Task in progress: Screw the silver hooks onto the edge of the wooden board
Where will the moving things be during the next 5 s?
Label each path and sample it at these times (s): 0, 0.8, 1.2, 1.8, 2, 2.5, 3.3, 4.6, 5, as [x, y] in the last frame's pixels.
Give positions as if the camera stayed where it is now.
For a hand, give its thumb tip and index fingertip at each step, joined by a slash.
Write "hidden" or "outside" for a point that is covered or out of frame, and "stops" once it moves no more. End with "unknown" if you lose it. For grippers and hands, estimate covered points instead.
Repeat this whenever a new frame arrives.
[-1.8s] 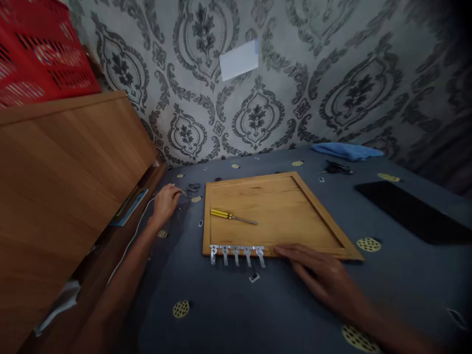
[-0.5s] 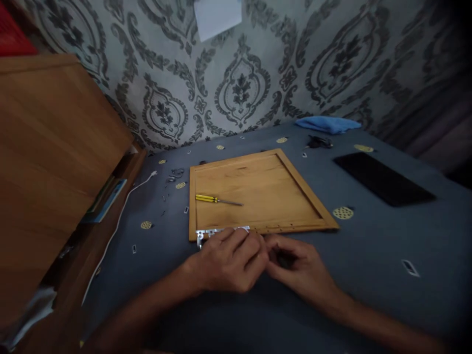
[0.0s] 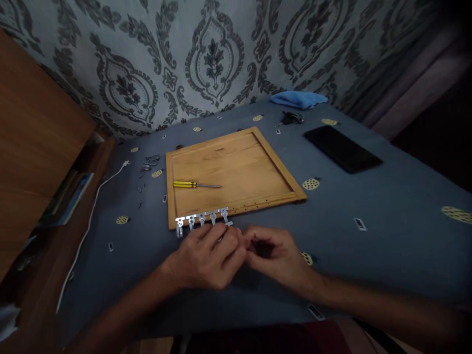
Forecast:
silver metal hook: [230, 224] [239, 213] stops
left hand: [241, 243]/[238, 241] [237, 229]/[234, 210] stops
right hand: [233, 249]/[246, 258] [238, 227]/[243, 232] [238, 221]/[244, 230] [238, 221]/[244, 231] [245, 219]/[244, 227] [255, 226]/[238, 217] [254, 228]/[236, 221] stops

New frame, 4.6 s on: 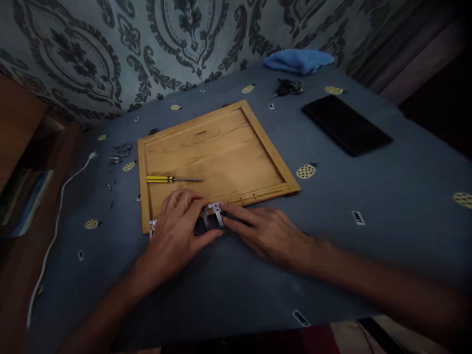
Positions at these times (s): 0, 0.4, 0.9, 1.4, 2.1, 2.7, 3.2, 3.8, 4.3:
left hand: [218, 228]/[210, 207] [219, 224]/[214, 207] [219, 222]/[216, 207] [212, 218]/[207, 196] [93, 191]/[98, 188] [105, 191]/[101, 188] [117, 193]/[110, 186] stops

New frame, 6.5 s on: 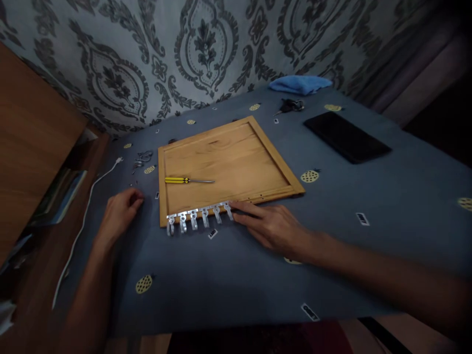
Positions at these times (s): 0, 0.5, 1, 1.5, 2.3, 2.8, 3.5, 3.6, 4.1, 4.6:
small screw: hidden [147, 197] [220, 201] [226, 203] stops
left hand: [140, 199]/[143, 200] [148, 198]/[148, 197] [217, 200]/[218, 202] [222, 201]/[227, 204] [224, 201]/[228, 205] [225, 201]/[228, 205] [229, 224]/[230, 194] [228, 222]/[229, 191] [227, 222]/[227, 192] [227, 221]/[225, 194]

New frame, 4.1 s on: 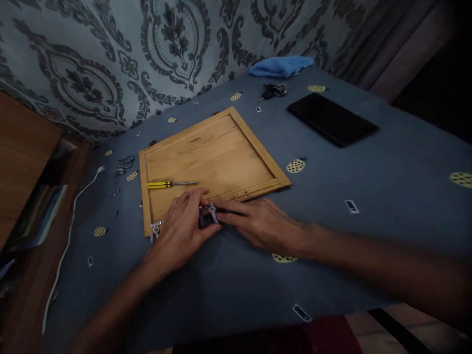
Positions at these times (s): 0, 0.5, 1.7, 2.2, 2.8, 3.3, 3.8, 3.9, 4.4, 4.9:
yellow-handled screwdriver: [170, 184] [170, 184] [168, 185] [170, 184] [168, 181] [161, 181] [169, 192] [174, 193] [176, 194] [183, 195]
left hand: [213, 223]/[209, 193] [213, 223]/[208, 196] [154, 191]/[160, 183] [158, 190]/[159, 189] [159, 187]/[154, 185] [148, 164]/[141, 160] [165, 178]/[161, 173] [167, 181]/[165, 177] [172, 184]/[171, 180] [181, 186]/[179, 182]
right hand: [235, 219]/[213, 217] [233, 222]/[213, 217] [237, 220]/[216, 219] [237, 220]/[214, 219] [237, 222]/[214, 220] [233, 223]/[213, 220] [219, 221]/[213, 219] stops

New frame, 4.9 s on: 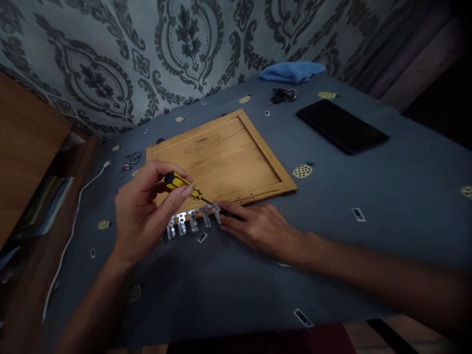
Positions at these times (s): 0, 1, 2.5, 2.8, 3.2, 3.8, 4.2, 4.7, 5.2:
yellow-handled screwdriver: [192, 192] [200, 194] [204, 186] stops
left hand: [191, 183]/[190, 179] [199, 188]/[201, 181] [210, 185]/[211, 163] [201, 179]/[208, 157] [204, 176]/[206, 158] [203, 178]/[208, 161] [205, 177]/[206, 163] [202, 178]/[204, 161] [201, 180]/[207, 163]

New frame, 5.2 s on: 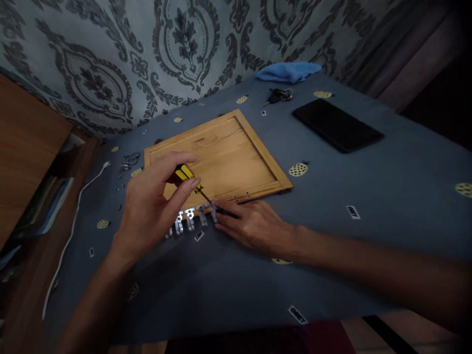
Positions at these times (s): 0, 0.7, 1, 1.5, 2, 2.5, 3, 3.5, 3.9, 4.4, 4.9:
left hand: [195, 178]/[200, 161] [199, 182]/[203, 162] [197, 182]/[202, 159] [197, 180]/[202, 160] [199, 181]/[203, 160] [199, 181]/[204, 163] [202, 181]/[203, 165] [200, 180]/[201, 165] [196, 180]/[198, 163] [201, 183]/[202, 167] [201, 184]/[203, 171]

